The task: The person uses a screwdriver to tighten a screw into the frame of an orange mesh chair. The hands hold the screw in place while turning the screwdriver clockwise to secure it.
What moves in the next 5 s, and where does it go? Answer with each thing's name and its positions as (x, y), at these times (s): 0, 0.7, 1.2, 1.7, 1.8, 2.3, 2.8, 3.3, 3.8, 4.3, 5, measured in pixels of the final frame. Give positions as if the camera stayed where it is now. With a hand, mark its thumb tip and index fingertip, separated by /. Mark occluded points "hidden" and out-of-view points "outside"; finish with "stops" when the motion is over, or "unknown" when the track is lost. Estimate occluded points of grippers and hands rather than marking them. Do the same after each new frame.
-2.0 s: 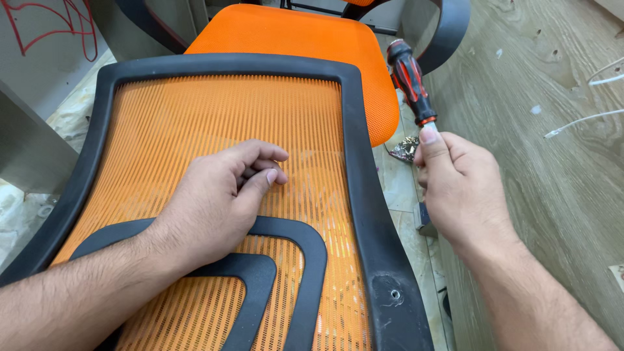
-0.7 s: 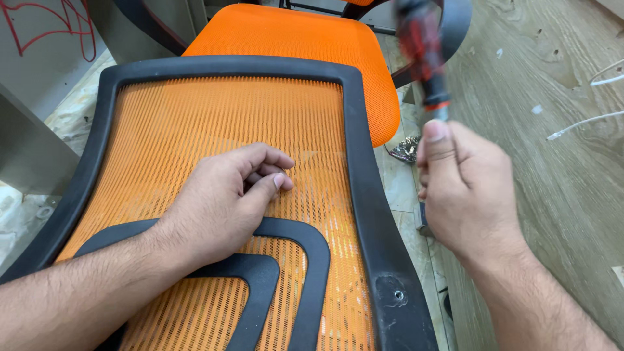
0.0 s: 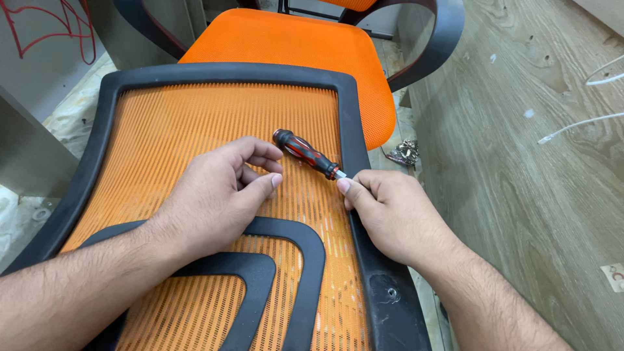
red and black screwdriver: (322, 164) (328, 65) (376, 64) (370, 149) (378, 117) (378, 60) (335, 80) (389, 105) (371, 10) (378, 49) (399, 10)
left hand: (281, 177)/(278, 158) (271, 164)/(279, 159) (269, 161)/(279, 157) (273, 170)/(286, 166) (273, 173)/(285, 173) (271, 181)/(290, 179) (275, 182)/(290, 178) (276, 187)/(288, 183) (275, 185)/(288, 176) (277, 184)/(290, 167) (275, 191)/(288, 172)
right hand: (343, 184)/(355, 209) (340, 82)/(338, 109) (394, 104)/(391, 136) (379, 154)/(379, 189) (396, 151)/(390, 184) (381, 109)/(370, 144) (337, 99)/(338, 132) (383, 147)/(383, 175) (371, 67)/(359, 96) (385, 92)/(371, 126) (384, 47)/(365, 81)

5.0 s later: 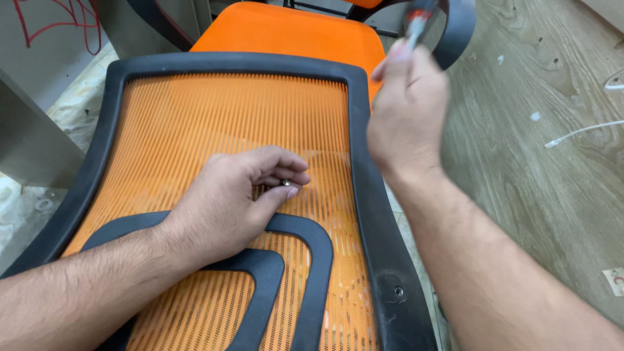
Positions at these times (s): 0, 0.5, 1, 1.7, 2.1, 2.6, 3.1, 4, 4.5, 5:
red and black screwdriver: (419, 12) (384, 121) (318, 80) (446, 96) (382, 149) (381, 156) (386, 134) (367, 112) (318, 105) (323, 106)
small silver screw: (286, 182) (285, 184) (283, 189) (282, 189) (284, 195) stops
left hand: (287, 189)/(301, 170) (290, 191)/(301, 173) (290, 195)/(301, 179) (292, 197)/(296, 163) (301, 207)/(286, 164) (305, 210)/(292, 192) (300, 209)/(285, 188) (305, 212)/(283, 197) (299, 207)/(286, 194) (300, 208)/(287, 195)
right hand: (403, 49)/(380, 82) (380, 155)/(377, 189) (329, 95)/(330, 124) (412, 118)/(396, 126) (406, 94)/(367, 120) (411, 112)/(372, 143) (371, 117)/(365, 133) (339, 98)/(351, 93) (296, 140)/(300, 133) (298, 139)/(300, 136)

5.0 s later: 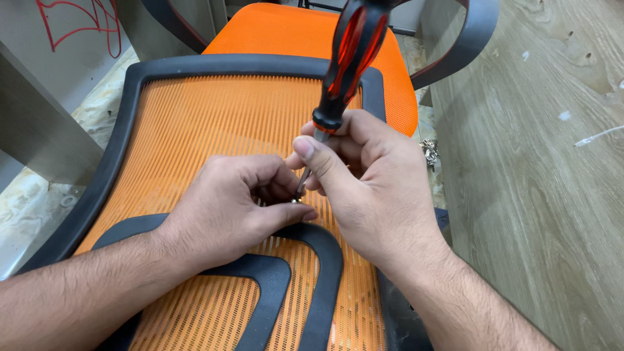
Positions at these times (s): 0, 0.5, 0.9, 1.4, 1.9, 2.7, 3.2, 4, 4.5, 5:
red and black screwdriver: (331, 107) (333, 107) (327, 106) (338, 109) (319, 102) (325, 99) (329, 101) (336, 104) (326, 101) (342, 102)
left hand: (309, 213)/(296, 199) (309, 216)/(298, 197) (303, 219)/(308, 198) (304, 221)/(303, 199) (307, 224)/(300, 204) (307, 222)/(298, 207) (306, 221)/(300, 208) (306, 220)/(297, 207) (307, 224)/(301, 212) (304, 211)/(305, 201)
right hand: (306, 143)/(308, 139) (304, 149)/(310, 150) (301, 153)/(309, 161) (299, 159)/(313, 157) (297, 157)/(303, 159) (299, 158)/(306, 157) (298, 158)/(307, 157) (302, 154)/(306, 153) (302, 156)/(308, 155) (310, 150)/(310, 137)

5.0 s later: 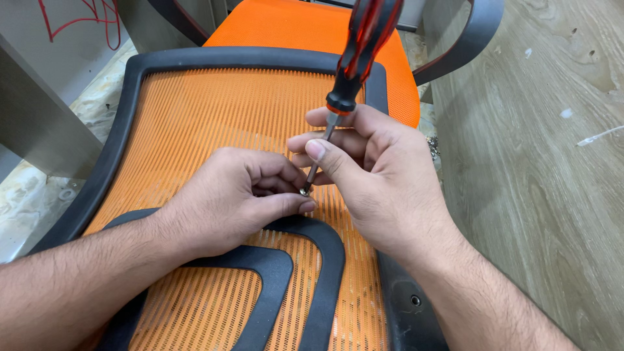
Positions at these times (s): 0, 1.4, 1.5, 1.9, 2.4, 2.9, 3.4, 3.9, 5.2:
right hand: (312, 141)/(312, 128) (311, 143)/(321, 147) (314, 141)/(315, 141) (313, 143)/(318, 144) (306, 146)/(320, 143) (308, 146)/(310, 141) (306, 146)/(321, 147) (310, 141)/(309, 137) (309, 144)/(309, 138)

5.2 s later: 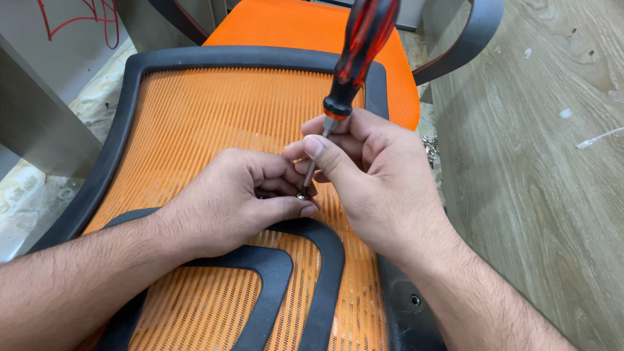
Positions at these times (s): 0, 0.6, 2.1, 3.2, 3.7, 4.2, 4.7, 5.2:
right hand: (310, 143)/(310, 137) (313, 141)/(316, 144) (310, 143)/(320, 148) (312, 142)/(317, 144) (312, 141)/(313, 144) (311, 145)/(314, 147) (310, 142)/(314, 147) (313, 139)/(320, 144)

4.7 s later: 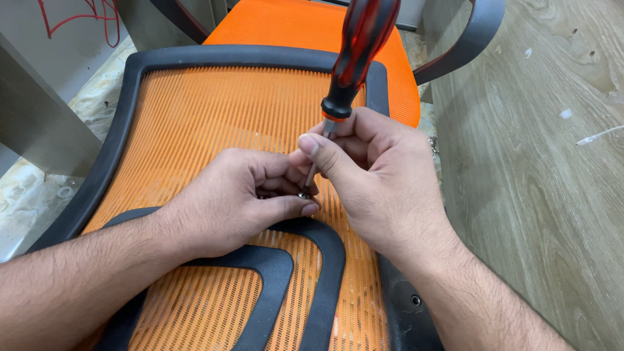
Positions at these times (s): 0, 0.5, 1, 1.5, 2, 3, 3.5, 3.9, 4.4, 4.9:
right hand: (311, 141)/(314, 145) (313, 137)/(320, 143) (314, 136)/(314, 144) (309, 142)/(317, 142) (311, 141)/(317, 145) (315, 131)/(320, 139) (319, 131)/(317, 134) (314, 130)/(317, 135) (311, 135)/(317, 138) (311, 133)/(315, 131)

